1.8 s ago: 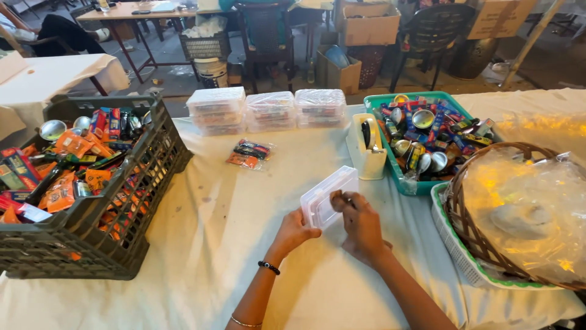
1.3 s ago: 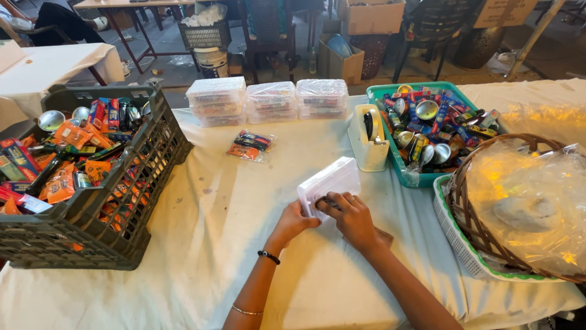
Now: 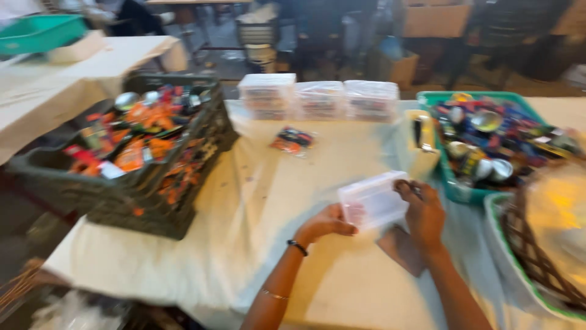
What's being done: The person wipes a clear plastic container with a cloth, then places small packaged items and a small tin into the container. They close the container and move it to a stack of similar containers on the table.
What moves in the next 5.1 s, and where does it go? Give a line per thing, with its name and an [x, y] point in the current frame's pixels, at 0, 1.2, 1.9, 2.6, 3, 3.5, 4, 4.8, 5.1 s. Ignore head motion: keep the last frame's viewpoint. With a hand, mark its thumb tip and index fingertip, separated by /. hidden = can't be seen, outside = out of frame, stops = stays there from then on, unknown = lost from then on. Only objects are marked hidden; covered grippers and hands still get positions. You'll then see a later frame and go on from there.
clear plastic hinged container: [374, 201] [370, 194] [374, 187] [368, 200] [377, 198] [383, 196] [378, 192] [329, 175] [312, 170]
crumpled brown cloth: [403, 188] [401, 189] [366, 201] [399, 188] [369, 198] [364, 204] [393, 187] [407, 195] [407, 195]
left hand: [354, 229]/[361, 208] [366, 225]/[360, 206] [361, 222]/[357, 191] [359, 221]/[332, 182] [364, 235]/[340, 178] [364, 235]/[348, 178] [361, 226]/[353, 179] [322, 202]/[313, 164] [311, 190]/[311, 182]
right hand: [405, 194]/[396, 186] [395, 208]/[392, 189] [372, 217]/[360, 200] [390, 198]/[395, 191] [369, 210]/[369, 201] [361, 214]/[360, 205] [388, 200]/[388, 187] [323, 205]/[339, 155] [311, 198]/[316, 150]

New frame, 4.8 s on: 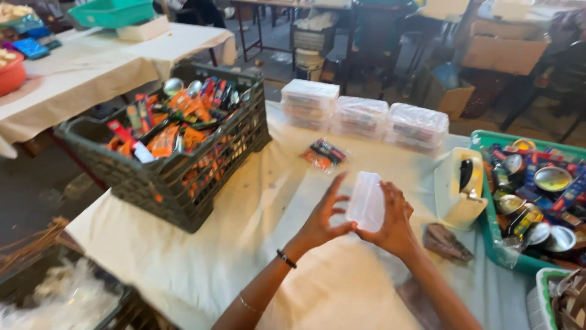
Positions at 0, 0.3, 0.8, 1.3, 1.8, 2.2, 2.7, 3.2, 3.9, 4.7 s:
clear plastic hinged container: [366, 202] [347, 192] [344, 195] [363, 200] [358, 185] [572, 173] [562, 125] [421, 185] [413, 221] [348, 197]
clear packet of toiletries: [323, 155] [323, 155] [323, 155] [323, 155] [323, 155] [323, 155] [325, 169] [364, 272] stops
left hand: [353, 230]/[352, 188] [342, 212]/[343, 202] [331, 218]/[339, 209] [349, 231]/[338, 197] [320, 210]/[318, 188] [321, 210]/[328, 197] [325, 205]/[330, 187] outside/[369, 319] [348, 213]/[355, 215] [325, 183]/[326, 180]
right hand: [352, 231]/[381, 184] [340, 220]/[357, 171] [335, 214]/[351, 174] [346, 197]/[387, 173] [375, 193]/[402, 154] [492, 202]/[495, 203] outside [441, 178]/[448, 178] [452, 234]/[448, 182] [400, 232]/[398, 222]

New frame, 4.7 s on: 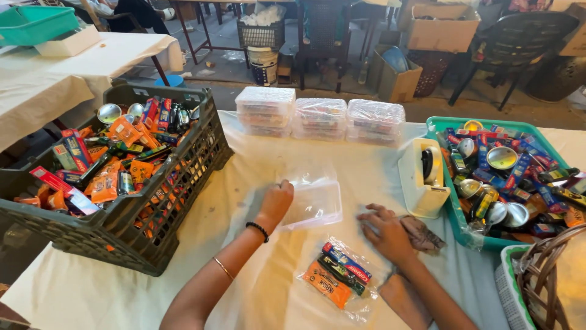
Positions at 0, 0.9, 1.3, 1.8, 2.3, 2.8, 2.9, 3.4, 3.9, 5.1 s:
clear plastic hinged container: [311, 201] [309, 202] [309, 202] [309, 202] [309, 202] [309, 202] [309, 202] [311, 205] [311, 207] [338, 241]
clear packet of toiletries: [339, 273] [341, 278] [343, 274] [343, 238] [302, 206] [305, 211] [304, 211] [310, 213] [338, 252] [338, 252]
left hand: [286, 192]/[287, 188] [315, 324]/[319, 308] [318, 302]/[322, 295] [330, 271]/[332, 257] [306, 232]/[308, 221] [309, 230]/[308, 226] [310, 229]/[308, 226] [297, 224]/[298, 200] [293, 215]/[274, 193] [329, 283]/[307, 232]
right hand: [365, 228]/[362, 219] [361, 254]/[361, 257] [363, 262]/[365, 258] [360, 214]/[357, 210] [312, 188]/[314, 188] [317, 197]/[315, 191] [317, 198]/[315, 192] [333, 216]/[327, 199] [339, 197]/[343, 183] [373, 252]/[369, 244]

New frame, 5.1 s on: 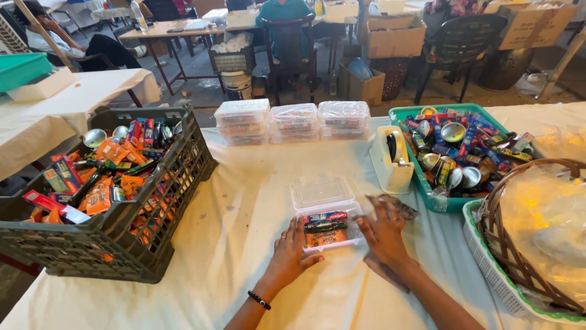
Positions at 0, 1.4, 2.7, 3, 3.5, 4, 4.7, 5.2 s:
clear plastic hinged container: [327, 222] [329, 221] [331, 221] [328, 219] [294, 200] [284, 193] stops
flat folded brown cloth: [386, 269] [386, 269] [386, 269] [386, 269] [386, 269] [386, 269] [367, 255] [355, 247]
clear packet of toiletries: [326, 229] [326, 229] [327, 228] [325, 226] [290, 204] [280, 197] stops
small round dark green tin: [455, 178] [455, 178] [455, 178] [426, 191] [376, 212] [326, 234] [334, 235] [331, 238]
left hand: [323, 260]/[297, 217] [320, 258]/[299, 214] [320, 258]/[315, 225] [320, 257]/[324, 237] [284, 226]/[284, 211] [300, 232]/[291, 206] [338, 250]/[327, 228] [338, 251]/[329, 231]
right hand: [359, 224]/[355, 220] [354, 226]/[351, 233] [410, 167]/[413, 165] [426, 168]/[426, 155] [439, 179]/[441, 160] [328, 221]/[325, 209] [364, 232]/[358, 223] [344, 237]/[336, 230]

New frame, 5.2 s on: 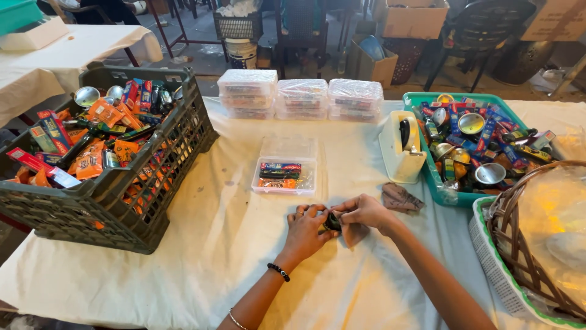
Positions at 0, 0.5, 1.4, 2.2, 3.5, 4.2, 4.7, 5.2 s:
flat folded brown cloth: [353, 231] [354, 229] [347, 225] [338, 238] stops
left hand: [336, 234]/[329, 214] [337, 235]/[329, 217] [327, 223]/[329, 200] [332, 227]/[332, 208] [333, 228]/[336, 207] [331, 228]/[339, 203] [332, 231]/[342, 207] [325, 231]/[340, 205]
right hand: [343, 220]/[335, 213] [336, 215]/[335, 213] [353, 209]/[339, 200] [344, 220]/[332, 204] [345, 219]/[335, 208] [346, 220]/[335, 207] [344, 222]/[336, 213] [343, 222]/[332, 210]

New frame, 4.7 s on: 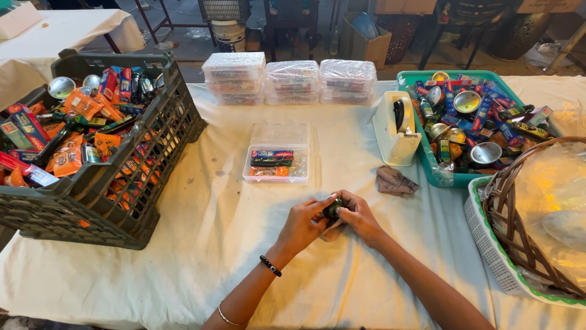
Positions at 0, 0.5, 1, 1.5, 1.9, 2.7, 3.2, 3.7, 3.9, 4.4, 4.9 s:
small round dark green tin: [332, 209] [330, 210] [327, 215] [326, 214] [326, 205] [328, 203] [329, 201] [331, 202] [330, 201] [329, 201] [308, 188]
left hand: [326, 219]/[335, 194] [320, 219]/[334, 193] [323, 221]/[333, 201] [320, 220]/[332, 201] [318, 215]/[329, 189] [320, 213]/[328, 188] [321, 213]/[326, 188] [322, 214]/[327, 189] [323, 213]/[325, 189] [323, 214]/[323, 191] [311, 201]/[305, 180]
right hand: [339, 210]/[330, 201] [337, 210]/[326, 198] [334, 214]/[324, 202] [338, 214]/[324, 199] [339, 209]/[325, 190] [339, 208]/[326, 189] [339, 208]/[328, 187] [341, 206]/[330, 192] [340, 208]/[328, 188] [339, 207]/[330, 191] [333, 227]/[332, 209]

